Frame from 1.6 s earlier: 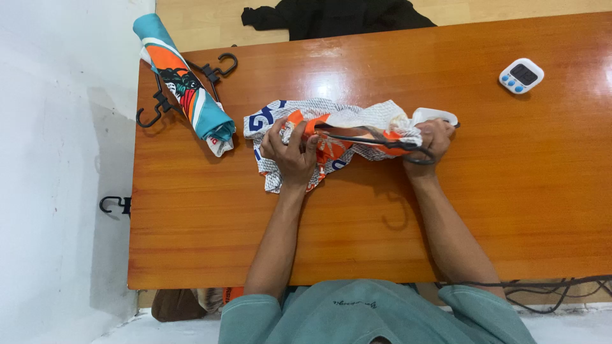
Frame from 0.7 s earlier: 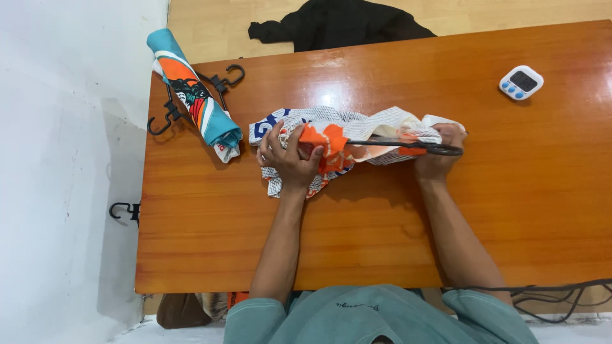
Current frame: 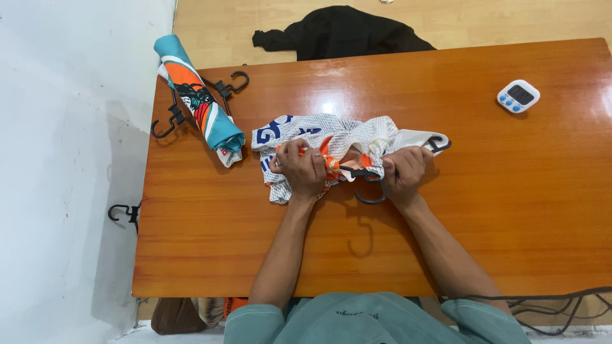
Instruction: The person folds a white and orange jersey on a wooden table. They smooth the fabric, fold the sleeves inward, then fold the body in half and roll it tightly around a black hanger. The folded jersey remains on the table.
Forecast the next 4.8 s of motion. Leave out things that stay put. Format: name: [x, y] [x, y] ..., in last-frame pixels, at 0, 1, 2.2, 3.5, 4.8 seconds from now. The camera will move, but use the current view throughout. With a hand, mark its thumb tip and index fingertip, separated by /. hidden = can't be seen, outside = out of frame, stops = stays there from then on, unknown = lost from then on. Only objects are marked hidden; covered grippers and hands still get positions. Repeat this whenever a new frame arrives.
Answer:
white and orange jersey: [342, 148] [359, 145] [363, 147] [355, 151] [420, 125]
black plastic hanger: [361, 172] [326, 160] [350, 159] [370, 137] [336, 78]
left hand: [316, 150]/[313, 161] [271, 147]/[277, 149] [288, 147]/[296, 159] [304, 149]/[298, 150] [326, 118]/[317, 151]
right hand: [385, 160]/[384, 163] [518, 125]/[510, 138] [405, 152]/[399, 145] [417, 141]/[420, 144] [487, 141]/[448, 133]

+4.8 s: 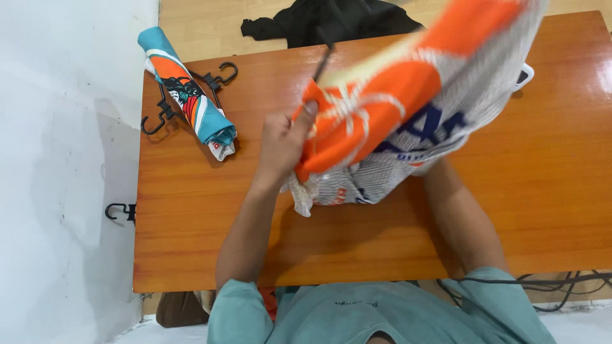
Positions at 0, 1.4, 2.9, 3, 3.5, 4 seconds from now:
white and orange jersey: [411, 110] [365, 158] [366, 164] [366, 165] [366, 168] [365, 161]
black plastic hanger: [323, 65] [340, 65] [365, 64] [360, 72] [355, 82] [378, 57]
left hand: [313, 107]/[306, 141] [281, 110]/[270, 103] [275, 118]/[279, 106] [288, 123]/[287, 104] [282, 111]/[283, 131] [296, 118]/[291, 114]
right hand: [481, 124]/[441, 117] [412, 104]/[429, 85] [431, 88]/[429, 88] [428, 90]/[426, 90] [413, 100]/[417, 104] [438, 87]/[434, 100]

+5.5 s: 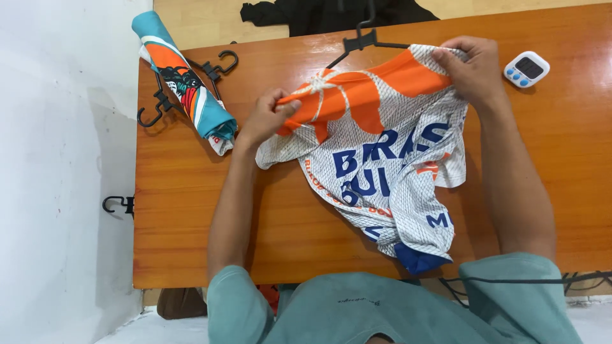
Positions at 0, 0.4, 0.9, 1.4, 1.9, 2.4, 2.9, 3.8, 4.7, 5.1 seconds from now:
white and orange jersey: [373, 148] [375, 143] [375, 141] [377, 145] [378, 140] [371, 154] [365, 155] [366, 157] [384, 158] [377, 156]
black plastic hanger: [361, 43] [335, 30] [332, 33] [338, 41] [346, 30] [355, 49] stops
left hand: [298, 101]/[289, 109] [277, 76]/[271, 91] [272, 79]/[258, 97] [284, 81]/[272, 97] [306, 61]/[295, 57] [338, 140]/[328, 110] [257, 151]/[241, 143] [222, 110]/[211, 120] [305, 98]/[311, 79] [281, 84]/[279, 85]
right hand: [432, 50]/[436, 55] [442, 98]/[448, 99] [500, 100]/[496, 112] [483, 154]/[501, 159] [498, 151]/[493, 151] [375, 232]/[370, 223] [497, 136]/[524, 127] [518, 131]/[529, 127] [523, 131]/[535, 118] [460, 112]/[467, 84]

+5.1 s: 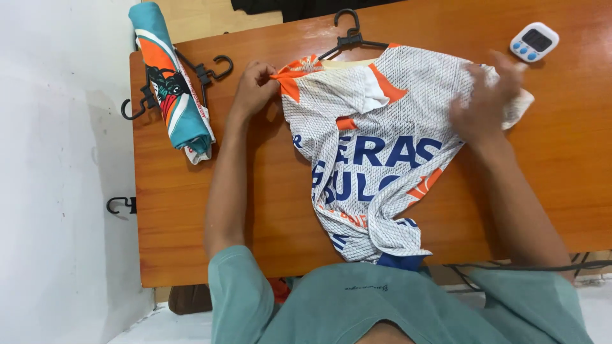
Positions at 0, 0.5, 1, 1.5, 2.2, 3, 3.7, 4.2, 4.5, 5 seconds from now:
white and orange jersey: [378, 148] [368, 148] [374, 145] [375, 137] [347, 112] [355, 164] [364, 149] [355, 148] stops
left hand: [276, 80]/[275, 82] [254, 80]/[254, 74] [290, 53]/[279, 69] [323, 80]/[313, 52] [319, 119]/[305, 98] [360, 145]/[364, 120] [403, 110]/[399, 79] [389, 129]/[393, 99] [388, 129]/[391, 101] [389, 128]/[389, 105]
right hand: [460, 99]/[467, 69] [332, 98]/[337, 91] [380, 70]/[383, 55] [346, 186]/[345, 165] [415, 126]/[419, 109] [457, 137]/[474, 110] [495, 52]/[519, 32] [336, 130]/[323, 105] [357, 109]/[343, 102] [382, 83]/[375, 82]

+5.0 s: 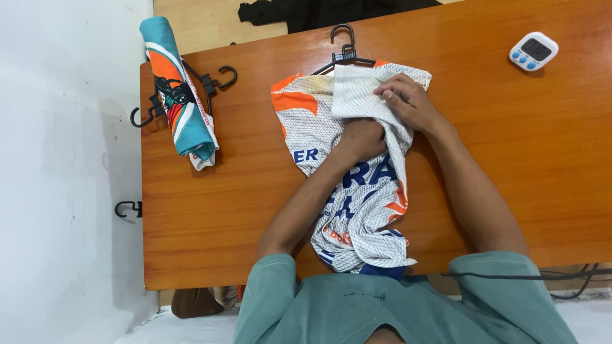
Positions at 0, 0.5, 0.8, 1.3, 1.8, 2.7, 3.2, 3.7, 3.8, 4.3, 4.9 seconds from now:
white and orange jersey: [356, 158] [356, 156] [355, 154] [349, 133] stops
left hand: [390, 136]/[390, 113] [352, 103]/[345, 80] [351, 89]/[341, 66] [337, 61]/[326, 40] [329, 52]/[323, 32] [329, 148]/[324, 132] [331, 147]/[330, 144] [330, 146]/[329, 144] [329, 145]/[329, 143] [327, 154]/[331, 147] [334, 245]/[346, 214]
right hand: [382, 92]/[376, 91] [368, 120]/[370, 104] [342, 152]/[343, 109] [358, 216]/[348, 200] [357, 266]/[364, 253] [363, 158]/[362, 138] [395, 131]/[397, 125] [375, 156]/[383, 144] [373, 162]/[386, 147] [379, 148]/[391, 145] [407, 229]/[393, 189]

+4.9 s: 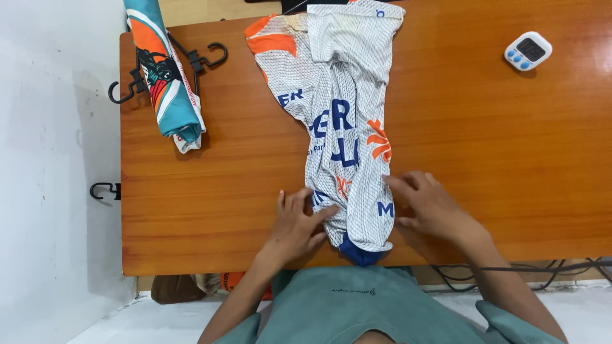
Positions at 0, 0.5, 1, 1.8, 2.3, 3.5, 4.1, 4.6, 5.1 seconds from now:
white and orange jersey: [342, 124] [344, 130] [338, 110] [339, 98] [341, 109] [336, 114] [334, 118] [337, 115] [337, 113]
black plastic hanger: [312, 2] [312, 2] [312, 2] [312, 2] [321, 19] [329, 27] stops
left hand: [324, 237]/[338, 206] [335, 219]/[340, 212] [314, 129]/[308, 116] [327, 163]/[323, 152] [327, 172]/[319, 170] [332, 166]/[327, 166] [310, 134]/[303, 123] [334, 156]/[325, 129] [314, 199]/[306, 184]
right hand: [398, 224]/[386, 183] [387, 238]/[360, 214] [400, 136]/[402, 123] [376, 167]/[379, 139] [381, 174]/[386, 173] [357, 106]/[352, 85] [394, 145]/[389, 123] [378, 188]/[364, 168] [390, 185]/[382, 182]

